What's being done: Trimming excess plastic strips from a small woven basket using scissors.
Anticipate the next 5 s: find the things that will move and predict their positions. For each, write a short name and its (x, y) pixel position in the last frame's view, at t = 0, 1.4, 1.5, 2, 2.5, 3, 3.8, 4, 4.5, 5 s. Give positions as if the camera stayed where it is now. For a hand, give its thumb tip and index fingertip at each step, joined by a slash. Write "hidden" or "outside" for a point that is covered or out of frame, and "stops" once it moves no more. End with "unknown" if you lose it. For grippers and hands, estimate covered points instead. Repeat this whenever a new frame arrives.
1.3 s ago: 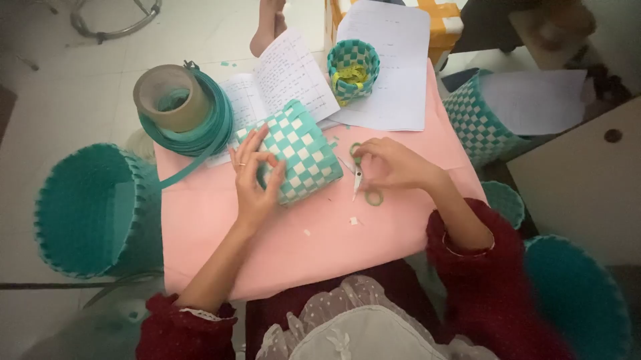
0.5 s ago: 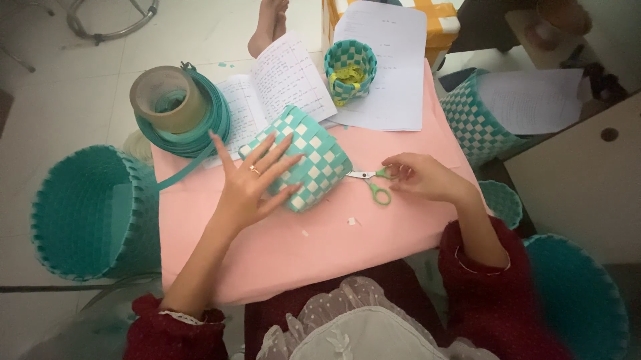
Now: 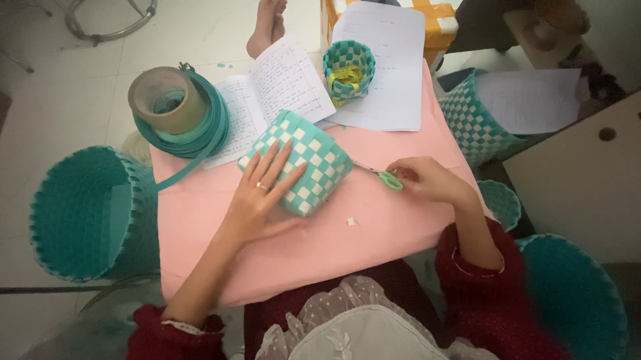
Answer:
teal and white checkered small basket: (296, 163) (290, 180) (289, 179) (289, 179) (292, 199) (287, 193) (286, 194) (280, 193) (307, 220) (281, 222)
green-handled scissors: (382, 175) (380, 144) (363, 158) (341, 179) (336, 187) (352, 167) (319, 123) (305, 114) (295, 127) (314, 149)
left hand: (311, 220)/(307, 164) (315, 215)/(296, 183) (315, 214)/(295, 181) (315, 213)/(294, 180) (298, 208)/(300, 175) (303, 181)/(316, 176) (311, 199)/(322, 189) (306, 196)/(314, 190) (305, 158)/(311, 163) (285, 162)/(293, 164)
right hand: (402, 182)/(388, 173) (380, 167)/(380, 131) (375, 168)/(370, 138) (358, 182)/(348, 165) (358, 197)/(341, 179) (364, 182)/(353, 158) (305, 128)/(308, 125) (292, 124)/(295, 121) (298, 160)/(294, 129) (309, 169)/(306, 145)

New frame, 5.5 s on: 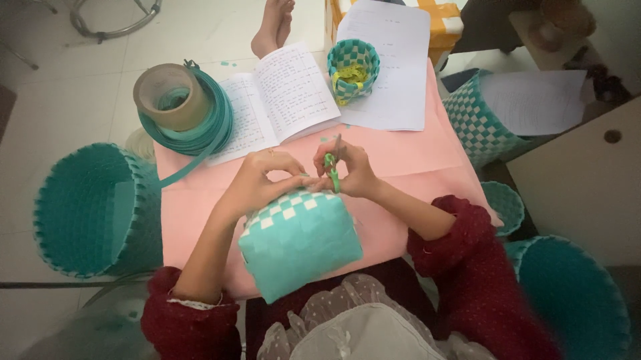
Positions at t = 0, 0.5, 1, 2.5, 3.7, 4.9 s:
teal and white checkered small basket: (301, 242) (292, 255) (289, 252) (266, 246) stops
green-handled scissors: (334, 162) (330, 187) (347, 171) (309, 185) stops
left hand: (306, 180)/(303, 183) (310, 184)/(311, 198) (308, 198)/(319, 198) (280, 186)/(286, 194) (281, 187)/(284, 200) (281, 190)/(285, 199)
right hand: (313, 188)/(316, 159) (303, 195)/(309, 171) (309, 187)/(312, 166) (311, 206)/(310, 190) stops

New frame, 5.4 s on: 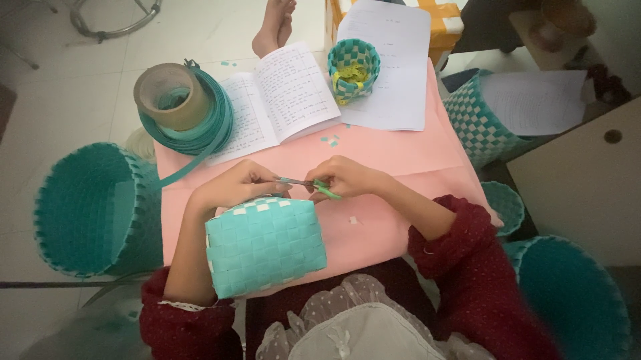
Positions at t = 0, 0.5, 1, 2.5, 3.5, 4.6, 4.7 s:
teal and white checkered small basket: (265, 246) (267, 246) (264, 247) (256, 238) (272, 260) (302, 224) (303, 226)
green-handled scissors: (311, 185) (310, 185) (311, 186) (310, 183) (315, 170) (349, 189) (336, 174)
left hand: (280, 189)/(286, 198) (281, 190)/(287, 200) (280, 189)/(284, 200) (270, 188)/(275, 180) (277, 205)/(293, 201) (269, 185)/(273, 192) (273, 190)/(277, 199)
right hand: (312, 203)/(312, 192) (310, 205)/(311, 192) (311, 205)/(313, 194) (309, 206)/(311, 189) (309, 192)/(311, 173) (325, 206)/(337, 164) (332, 163)/(328, 141)

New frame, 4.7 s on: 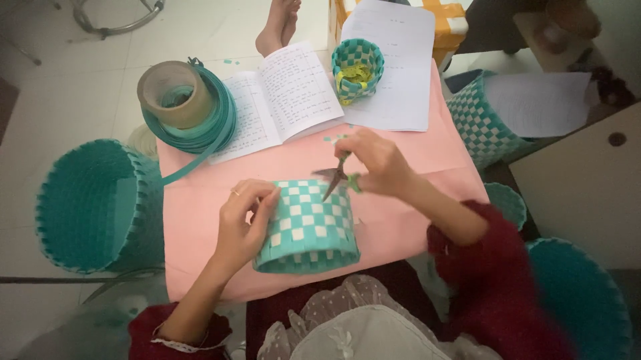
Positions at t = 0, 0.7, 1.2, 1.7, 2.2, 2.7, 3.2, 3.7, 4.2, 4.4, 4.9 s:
teal and white checkered small basket: (306, 226) (320, 250) (316, 251) (315, 254) (312, 265) (312, 264) (311, 249) (310, 262) (302, 214) (302, 210) (311, 221)
green-handled scissors: (340, 175) (308, 174) (308, 179) (306, 180) (305, 185) (308, 182) (322, 175) (316, 181) (333, 153) (346, 155) (360, 191)
left hand: (277, 190)/(281, 199) (289, 195)/(294, 212) (290, 191)/(295, 210) (291, 190)/(296, 207) (290, 189)/(289, 207) (292, 190)/(295, 207) (292, 194)/(293, 212) (296, 194)/(296, 214) (265, 184)/(269, 200) (264, 189)/(268, 199) (278, 208)/(278, 210)
right hand: (336, 164)/(333, 142) (291, 151)/(301, 154) (298, 150)/(303, 159) (302, 150)/(303, 158) (299, 156)/(303, 161) (299, 158)/(311, 162) (311, 163)/(308, 151) (304, 159)/(310, 161) (321, 185)/(330, 150) (339, 192)/(348, 132) (363, 223)/(370, 180)

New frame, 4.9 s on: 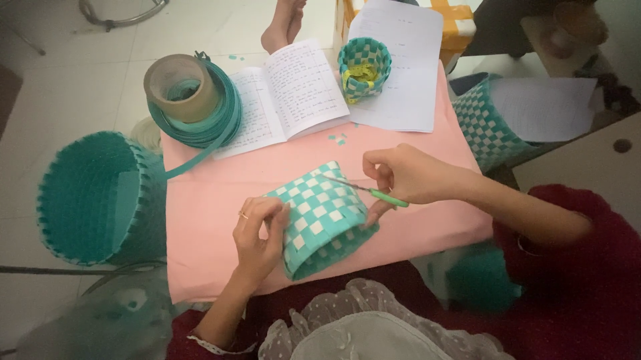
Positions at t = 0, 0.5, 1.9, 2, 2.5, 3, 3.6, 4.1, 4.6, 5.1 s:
teal and white checkered small basket: (320, 220) (321, 221) (325, 215) (325, 216) (322, 241) (319, 243) (319, 243) (318, 243) (322, 248) (322, 303)
green-handled scissors: (370, 191) (377, 153) (345, 199) (340, 200) (338, 208) (338, 209) (342, 209) (360, 184) (330, 182) (327, 212)
left hand: (287, 206)/(287, 208) (276, 206)/(282, 210) (292, 206)/(295, 207) (292, 208)/(298, 210) (294, 217)/(303, 218) (294, 218)/(305, 218) (293, 220)/(302, 221) (293, 215)/(298, 218) (301, 233)/(300, 223) (302, 256)/(304, 242)
right hand: (373, 223)/(381, 180) (390, 170)/(393, 155) (372, 211)/(367, 180) (370, 208)/(364, 181) (369, 220)/(368, 189) (369, 224)/(371, 189) (368, 222)/(371, 192) (376, 214)/(377, 177) (320, 211)/(321, 185) (329, 239)/(316, 217)

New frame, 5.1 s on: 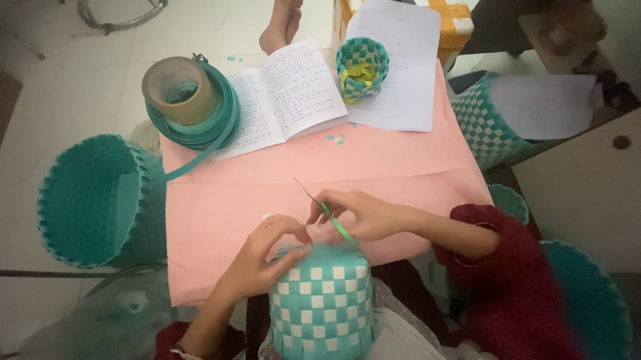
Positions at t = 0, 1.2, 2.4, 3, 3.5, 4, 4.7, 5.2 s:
teal and white checkered small basket: (322, 302) (370, 299) (286, 115) (283, 116) (287, 120) (293, 130) stops
green-handled scissors: (325, 211) (338, 157) (348, 128) (330, 181) (333, 167) (343, 146) (348, 144) (343, 145)
left hand: (301, 255)/(303, 242) (341, 326)/(337, 216) (297, 137)/(219, 108) (283, 128)/(225, 112) (295, 135)/(229, 113) (305, 146)/(234, 119) (293, 141)/(249, 115) (304, 161)/(306, 143)
right hand: (328, 238)/(315, 216) (338, 180)/(325, 157) (333, 134)/(339, 111) (337, 197)/(324, 184) (335, 185)/(323, 170) (323, 157)/(330, 125) (325, 150)/(338, 122) (326, 155)/(335, 126)

